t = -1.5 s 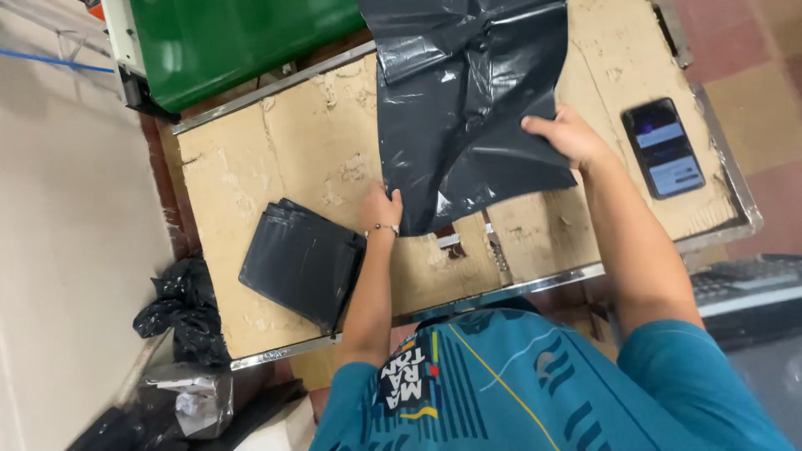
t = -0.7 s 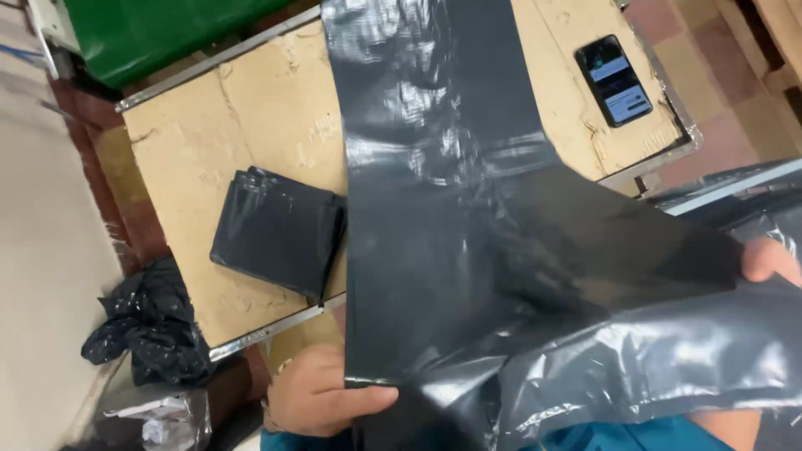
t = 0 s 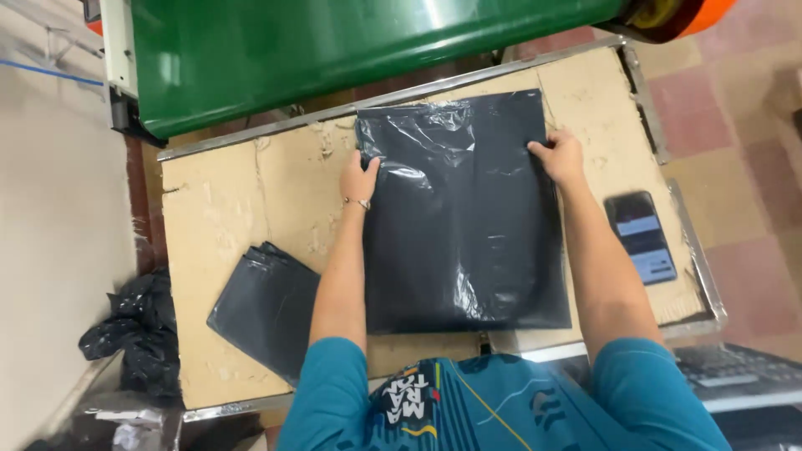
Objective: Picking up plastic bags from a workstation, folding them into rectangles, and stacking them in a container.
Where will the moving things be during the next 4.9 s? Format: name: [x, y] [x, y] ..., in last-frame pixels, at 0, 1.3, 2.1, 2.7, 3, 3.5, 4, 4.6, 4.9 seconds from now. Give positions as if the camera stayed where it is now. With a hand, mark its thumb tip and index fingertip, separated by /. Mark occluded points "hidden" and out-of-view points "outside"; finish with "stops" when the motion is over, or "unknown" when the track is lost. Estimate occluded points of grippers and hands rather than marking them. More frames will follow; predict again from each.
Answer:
black plastic bag: [461, 213] [466, 267] [500, 273] [525, 282] [531, 286] [396, 325] [295, 300] [287, 305] [289, 315]
left hand: [378, 157]/[358, 151] [374, 219]/[377, 220] [485, 331]/[476, 323] [483, 248]/[465, 246] [496, 242]/[488, 227] [311, 349]/[304, 337] [252, 282]/[241, 280] [270, 315]/[236, 286] [263, 287]/[252, 271]
right hand: [531, 144]/[541, 142] [550, 294]/[539, 295] [454, 347]/[458, 318] [545, 335]/[528, 332] [545, 336]/[540, 337] [408, 323]/[415, 309] [324, 328]/[329, 314] [290, 401]/[267, 371] [276, 385]/[278, 338]

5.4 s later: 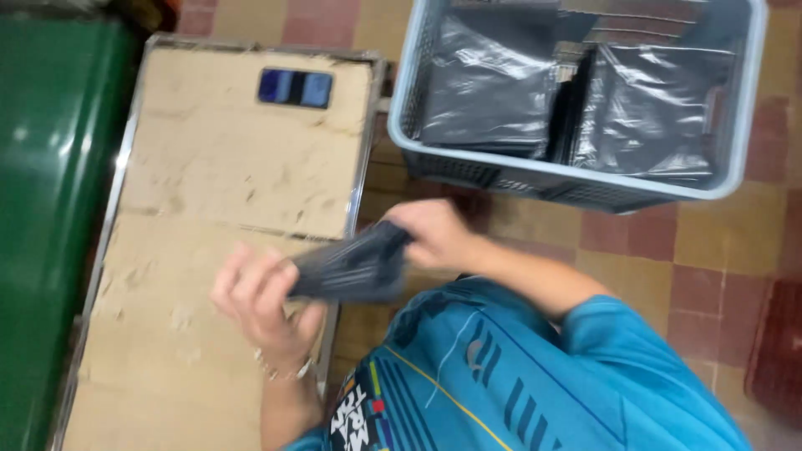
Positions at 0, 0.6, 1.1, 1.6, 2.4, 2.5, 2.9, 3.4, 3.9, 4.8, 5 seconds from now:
black plastic bag: [351, 266] [641, 120] [638, 114] hidden hidden hidden hidden hidden hidden hidden hidden
black plastic bag: hidden hidden hidden hidden outside outside [141, 400] [183, 396] [191, 399] [186, 395] [169, 402]
black plastic bag: hidden hidden hidden hidden outside outside [77, 351] stops
left hand: [336, 299]/[292, 269] [578, 154]/[563, 145] [582, 174]/[585, 169] [174, 313]/[181, 310] [105, 378]/[123, 371] [103, 390]/[120, 383] outside/[251, 450] [309, 352]/[265, 364] [346, 352]/[283, 356] outside outside
right hand: [397, 254]/[381, 220] [699, 95]/[716, 82] [608, 112]/[620, 60] [253, 215]/[249, 223] [152, 185]/[163, 184] [178, 189]/[190, 189] [238, 297]/[267, 304] [282, 329]/[277, 309] [275, 333]/[264, 308] [226, 319]/[205, 308] [224, 330]/[188, 310]

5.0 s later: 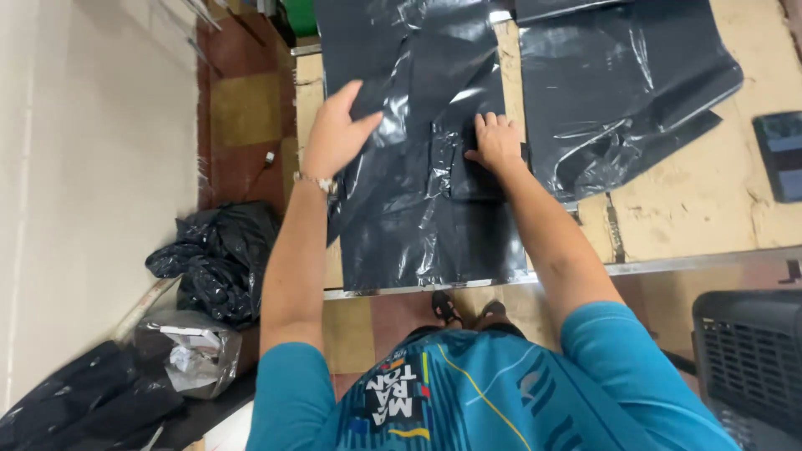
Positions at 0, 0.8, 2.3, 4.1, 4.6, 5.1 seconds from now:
black plastic bag: [420, 144] [413, 148] [434, 242] [446, 175] [436, 177] [441, 181]
left hand: [379, 112]/[363, 80] [462, 175]/[477, 158] outside/[338, 418] [347, 158]/[338, 154] [448, 174]/[434, 143] [404, 267]/[395, 258]
right hand: [465, 157]/[480, 117] [450, 280]/[429, 269] [645, 318]/[615, 291] [519, 189]/[508, 185] [417, 165]/[424, 132] [429, 261]/[417, 225]

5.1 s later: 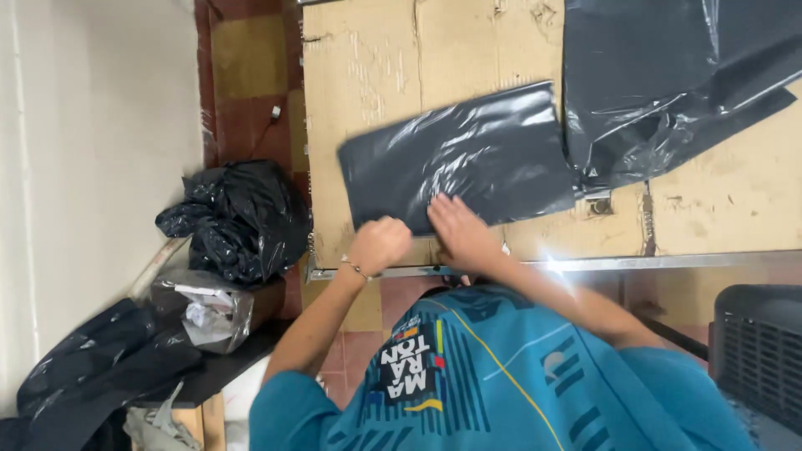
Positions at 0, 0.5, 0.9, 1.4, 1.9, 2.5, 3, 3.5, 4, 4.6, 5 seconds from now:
black plastic bag: [457, 160] [476, 178] [441, 183] [427, 171] stops
black plastic bag: [670, 75] [670, 75] [670, 75] [701, 19] [787, 105] [758, 113] [618, 106] [621, 106] [631, 151] [643, 169] [651, 162]
left hand: [413, 250]/[404, 240] [403, 167]/[396, 166] [422, 164]/[401, 137] [587, 164]/[603, 139] [668, 247]/[645, 243] [640, 0]/outside [516, 49]/[495, 41] [561, 45]/[541, 33] [504, 76]/[499, 102] [539, 157]/[519, 128] [587, 246]/[579, 247]
right hand: [440, 246]/[429, 208] [506, 213]/[498, 210] [712, 137]/[717, 136] [786, 54]/outside outside outside [724, 48]/[742, 46] [673, 12]/outside [744, 139]/[749, 142] [727, 223]/[713, 214] [601, 240]/[609, 208]

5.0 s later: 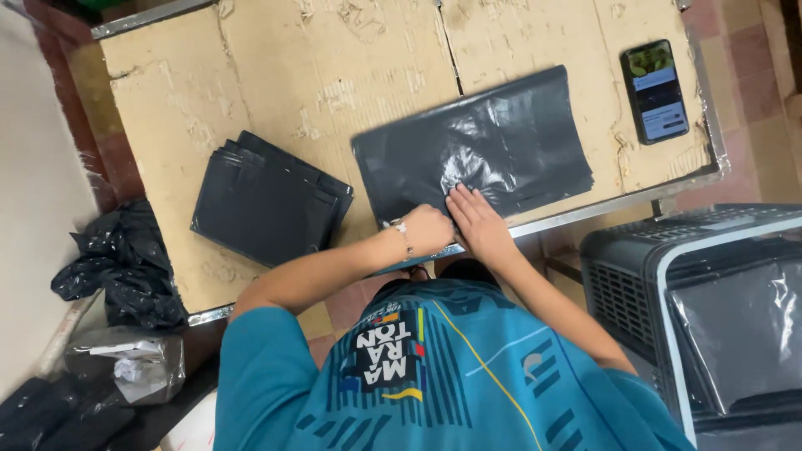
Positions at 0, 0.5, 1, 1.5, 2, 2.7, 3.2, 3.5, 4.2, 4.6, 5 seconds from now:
black plastic bag: [269, 200] [269, 200] [269, 200] [269, 200] [292, 202] hidden hidden hidden hidden hidden hidden
black plastic bag: [474, 150] [530, 160] [537, 166] [551, 211] [467, 239] [274, 206] [258, 209] [273, 199] [707, 303] [775, 380] hidden
left hand: [449, 234]/[443, 236] [484, 100]/[471, 130] [494, 132]/[475, 118] [476, 221]/[472, 214] [213, 205]/[204, 200] [217, 195]/[211, 188] [248, 194]/[211, 171] [258, 180]/[218, 160] [343, 156]/[336, 140] [280, 93]/[294, 88] [209, 27]/[247, 18]
right hand: [451, 231]/[446, 201] [546, 226]/[537, 231] [543, 225]/[541, 226] [524, 244]/[527, 244] [508, 224]/[509, 216] [326, 220]/[332, 210] [317, 277]/[308, 258] [297, 304]/[275, 276] [690, 345]/[701, 324] [701, 291]/[746, 300] outside

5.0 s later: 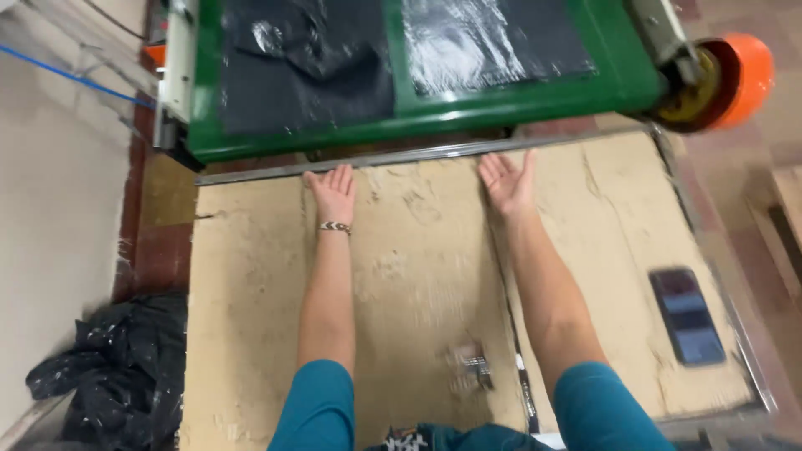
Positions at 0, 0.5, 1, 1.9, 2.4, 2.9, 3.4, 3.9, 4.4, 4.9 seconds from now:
black plastic bag: [305, 63] [300, 156] [318, 319] [324, 312] [317, 329] [298, 332] [292, 351] [268, 393] [327, 255] [329, 250]
black plastic bag: [491, 44] [514, 118] [539, 183] stops
left hand: [304, 169]/[333, 165] [305, 234]/[296, 233] [332, 440]/[326, 444] [350, 353]/[349, 356] [291, 427]/[287, 427] outside/[300, 423] outside/[234, 448] outside/[138, 434] [249, 257]/[241, 266] [310, 250]/[304, 239]
right hand: [535, 149]/[503, 155] [531, 218]/[523, 231] [413, 354]/[411, 350] [419, 363]/[429, 353] [416, 370]/[433, 349] [402, 367]/[399, 341] [417, 396]/[400, 364] [465, 358]/[455, 361] [386, 179]/[398, 174] [376, 167]/[389, 152]

